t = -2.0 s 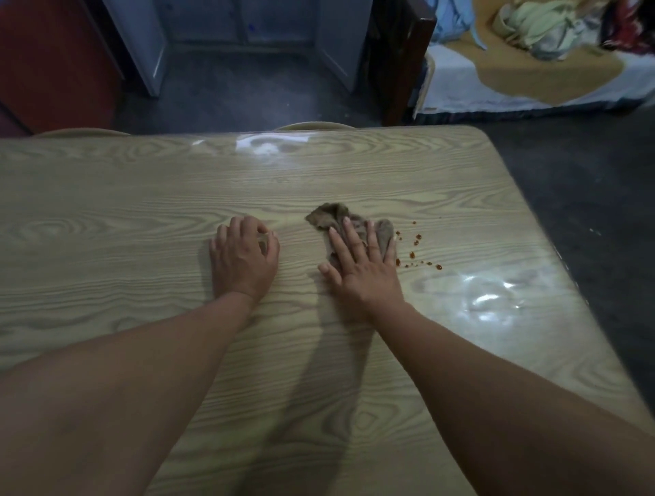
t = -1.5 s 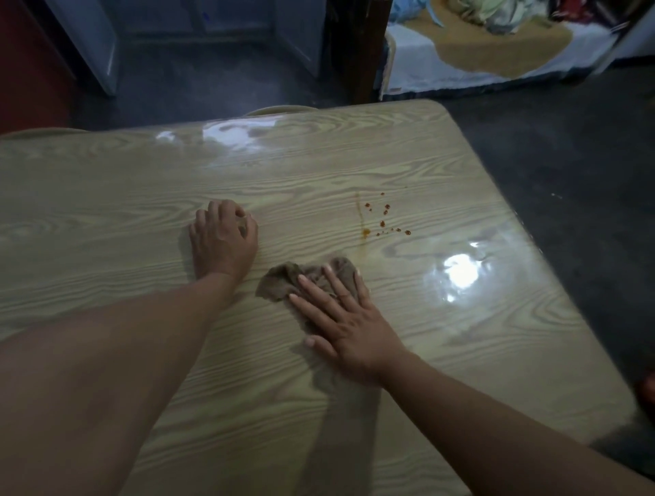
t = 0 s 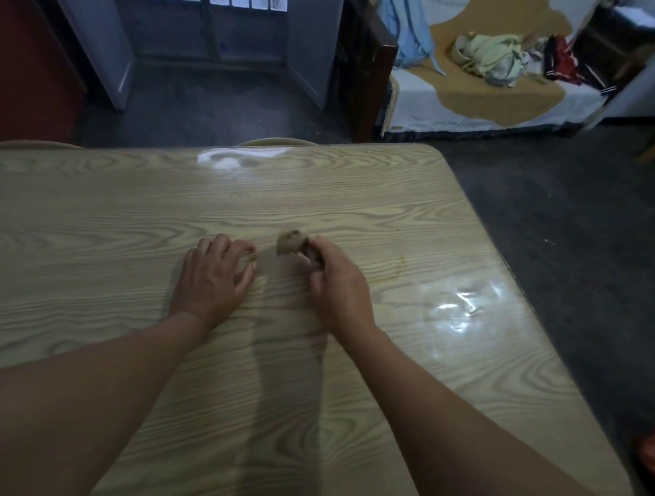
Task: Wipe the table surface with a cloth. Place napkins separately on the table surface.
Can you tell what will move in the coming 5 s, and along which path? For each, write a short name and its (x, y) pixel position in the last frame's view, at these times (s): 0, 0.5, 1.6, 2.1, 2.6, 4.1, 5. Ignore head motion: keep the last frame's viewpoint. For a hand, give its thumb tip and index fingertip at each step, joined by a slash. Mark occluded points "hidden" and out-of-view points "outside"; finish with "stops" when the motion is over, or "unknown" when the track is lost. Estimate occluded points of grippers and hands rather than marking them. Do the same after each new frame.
brown cloth: (298, 246) (332, 245) (415, 268) (294, 327) (400, 321) outside outside
left hand: (253, 263)/(248, 253) (242, 259)/(235, 241) (247, 263)/(248, 248) (251, 265)/(249, 261) (256, 354)/(260, 319) outside outside
right hand: (320, 274)/(309, 238) (290, 260)/(296, 227) (371, 271)/(392, 244) (262, 387)/(247, 341) (356, 351)/(368, 308) outside outside

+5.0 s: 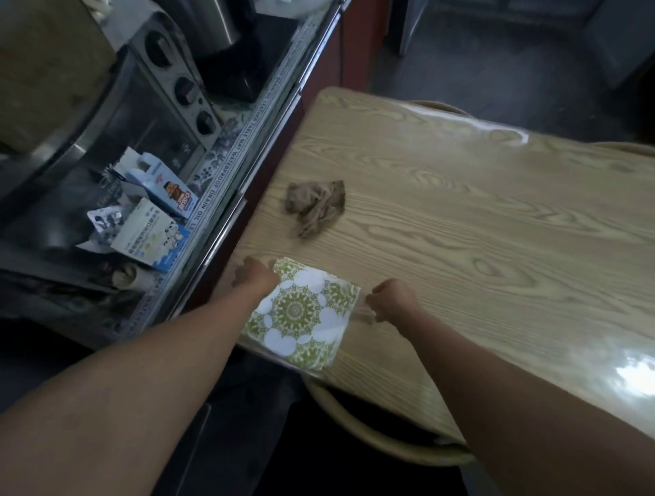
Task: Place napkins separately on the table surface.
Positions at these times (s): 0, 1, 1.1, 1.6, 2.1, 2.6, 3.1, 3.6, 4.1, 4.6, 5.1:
green and white patterned napkin: (298, 311) (362, 328) (369, 327) (410, 326) (413, 333) (414, 333) (419, 325) (415, 331) (413, 337) stops
green and white patterned napkin: hidden hidden hidden (345, 293) (356, 260) (372, 246) (432, 222) (407, 248) (392, 240) (473, 268) (579, 377)
left hand: (279, 278)/(256, 268) (324, 303)/(317, 304) (322, 297)/(317, 298) (322, 273)/(316, 291) (333, 244)/(330, 260) (350, 228)/(348, 239) (421, 210)/(408, 213) (387, 234)/(382, 239) (372, 229)/(370, 229) (466, 252)/(469, 257) (555, 353)/(530, 342)
right hand: (369, 300)/(371, 305) (403, 337)/(402, 338) (412, 339)/(409, 339) (452, 343)/(448, 339) (456, 345)/(454, 342) (458, 344)/(457, 342) (461, 337)/(470, 348) (449, 350)/(450, 338) (449, 356)/(456, 339) (538, 328)/(509, 338) (613, 401)/(609, 398)

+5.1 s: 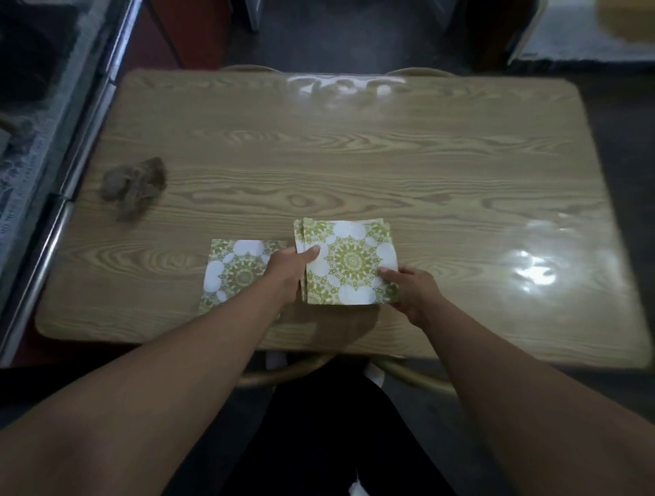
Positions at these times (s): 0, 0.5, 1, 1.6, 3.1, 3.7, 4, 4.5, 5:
green and white patterned napkin: (351, 262) (400, 275) (421, 291) (453, 294) (456, 289) stops
green and white patterned napkin: hidden hidden (371, 278) (393, 263) (386, 235) (467, 296) (522, 322) (648, 345) (653, 290)
left hand: (323, 248)/(315, 247) (379, 273)/(362, 272) (374, 275)/(348, 281) (368, 261)/(365, 262) (374, 236)/(375, 236) (458, 291)/(427, 287) (493, 304)/(463, 304) (638, 334)/(594, 330) (627, 285)/(589, 284)
right hand: (376, 272)/(380, 271) (436, 285)/(443, 289) (454, 301)/(460, 306) (491, 311)/(494, 310) (503, 296)/(512, 292) (494, 312)/(490, 314) (551, 349)/(548, 340) outside outside

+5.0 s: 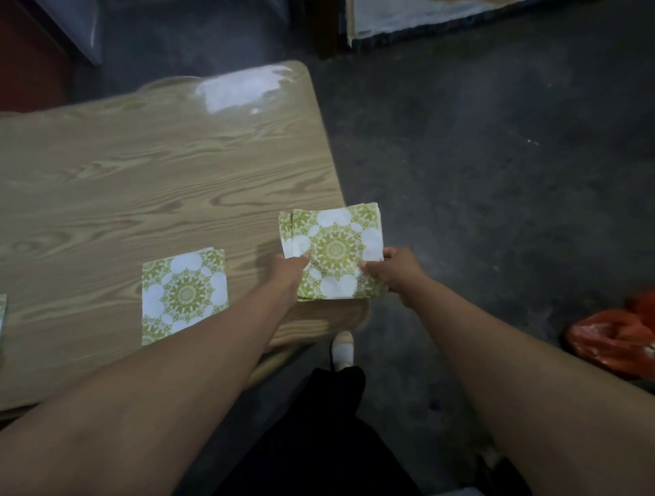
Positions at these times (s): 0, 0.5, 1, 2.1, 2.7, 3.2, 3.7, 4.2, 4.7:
green and white patterned napkin: (337, 251) (343, 196) (342, 126) (230, 8) (160, 32) (135, 61) (153, 84) (155, 112) (162, 118)
green and white patterned napkin: hidden hidden hidden hidden hidden hidden hidden (186, 95) (201, 90)
left hand: (312, 252)/(299, 257) (321, 201)/(314, 210) (327, 137)/(323, 144) (225, 21)/(226, 40) (170, 40)/(169, 47) (148, 56)/(156, 67) (168, 65)/(176, 74) (189, 86)/(202, 101) (213, 74)/(219, 89)
right hand: (361, 266)/(365, 258) (371, 199)/(371, 196) (373, 116)/(372, 116) outside (164, 4)/(161, 11) (120, 27)/(117, 40) (120, 53)/(119, 70) (124, 89)/(123, 101) (126, 99)/(128, 110)

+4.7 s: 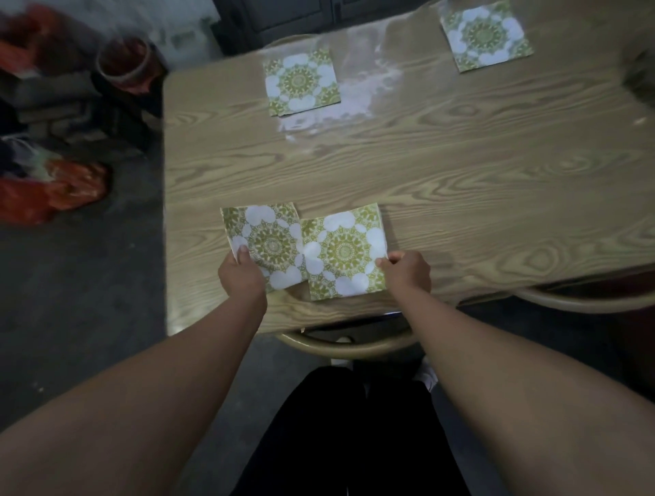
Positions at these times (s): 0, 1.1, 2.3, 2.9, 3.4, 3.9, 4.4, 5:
green and white patterned napkin: (269, 245) (326, 180) (573, 227) (630, 196) (633, 194) (633, 191) (623, 194) (608, 200)
left hand: (241, 246)/(248, 247) (306, 178)/(313, 180) (536, 235)/(527, 238) (586, 210)/(588, 207) (593, 212)/(583, 211) (585, 211)/(579, 204) (571, 219)/(576, 207) (561, 222)/(558, 212)
right hand: (380, 257)/(386, 256) (411, 225)/(399, 241) (616, 242)/(612, 238) outside outside outside outside (647, 202)/outside

